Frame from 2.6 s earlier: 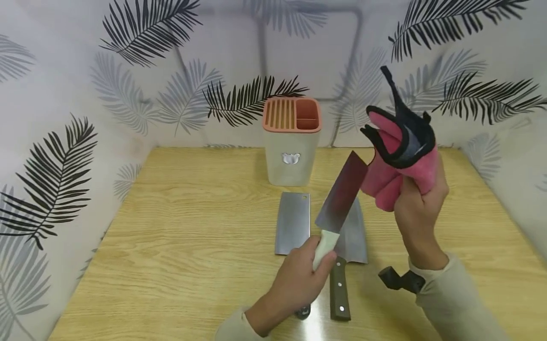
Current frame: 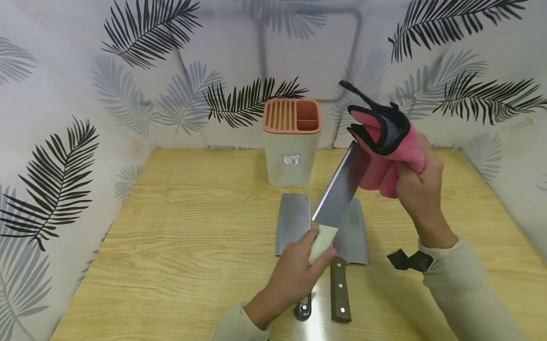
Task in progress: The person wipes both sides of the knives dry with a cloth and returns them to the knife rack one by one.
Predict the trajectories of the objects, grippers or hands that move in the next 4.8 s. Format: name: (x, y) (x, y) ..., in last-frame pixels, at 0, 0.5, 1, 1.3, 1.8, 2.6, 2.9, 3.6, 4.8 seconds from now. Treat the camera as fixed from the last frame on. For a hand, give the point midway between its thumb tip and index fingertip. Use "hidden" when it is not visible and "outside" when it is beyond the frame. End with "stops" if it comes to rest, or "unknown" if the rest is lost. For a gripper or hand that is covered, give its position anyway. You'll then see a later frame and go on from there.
white-handled knife: (330, 218) (331, 163) (324, 219) (302, 220) (275, 219) (255, 233) (255, 233) (255, 239) (255, 242)
pink cloth with black trim: (387, 150) (322, 213) (346, 188) (377, 167) (394, 163) (419, 161) (413, 168) (415, 184) (416, 188)
left hand: (327, 241) (320, 235) (322, 244) (303, 236) (277, 233) (262, 244) (260, 242) (260, 250) (256, 240)
right hand: (382, 151) (329, 213) (346, 186) (376, 160) (394, 159) (416, 165) (408, 172) (401, 182) (393, 186)

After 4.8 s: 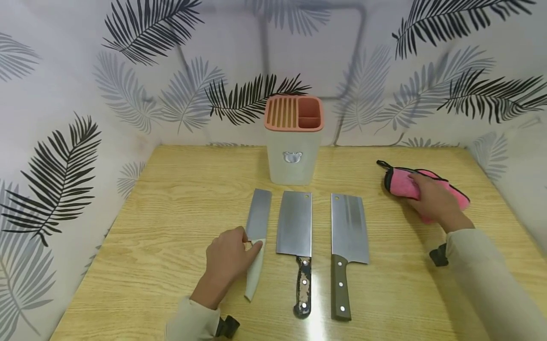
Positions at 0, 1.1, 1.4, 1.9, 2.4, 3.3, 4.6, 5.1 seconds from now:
cleaver with olive-green handle: (348, 244) (348, 244) (347, 239) (337, 223) (360, 116) (307, 88) (297, 114) (293, 112)
left hand: (257, 238) (260, 128) (266, 128) stops
right hand: (396, 185) (333, 255) (332, 261) (332, 236) (370, 115) (311, 80) (293, 108) (303, 115)

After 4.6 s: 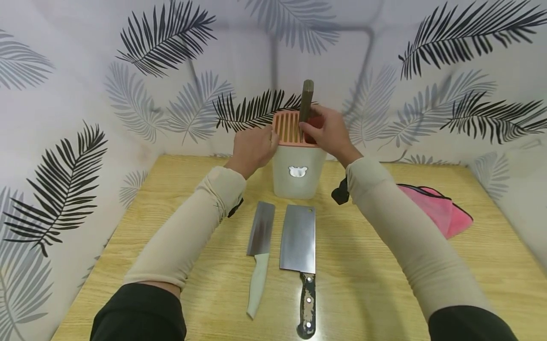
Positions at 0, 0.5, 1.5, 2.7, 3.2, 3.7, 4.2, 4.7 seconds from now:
cleaver with worn black handle: (300, 260) (300, 260) (300, 257) (328, 217) (337, 159) (305, 94) (299, 92) (294, 99)
right hand: (300, 122) (311, 129) (305, 276) (334, 213) (347, 143) (316, 74) (303, 73) (299, 80)

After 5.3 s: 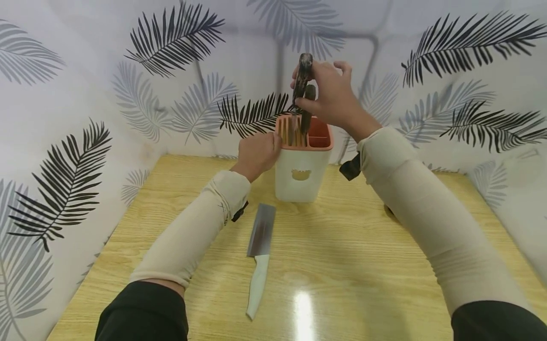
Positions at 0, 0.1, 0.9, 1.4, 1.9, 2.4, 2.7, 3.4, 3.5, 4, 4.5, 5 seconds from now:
white-handled knife: (261, 255) (261, 255) (261, 255) (261, 255) (261, 255) (260, 257) (264, 249) (316, 192) (332, 176) (318, 83) (304, 87) (295, 91)
cleaver with worn black handle: (295, 113) (294, 114) (290, 129) stops
right hand: (296, 97) (293, 99) (293, 105) (283, 150) (263, 255) (262, 267) (265, 258) (319, 184) (333, 167) (320, 80) (305, 81) (295, 86)

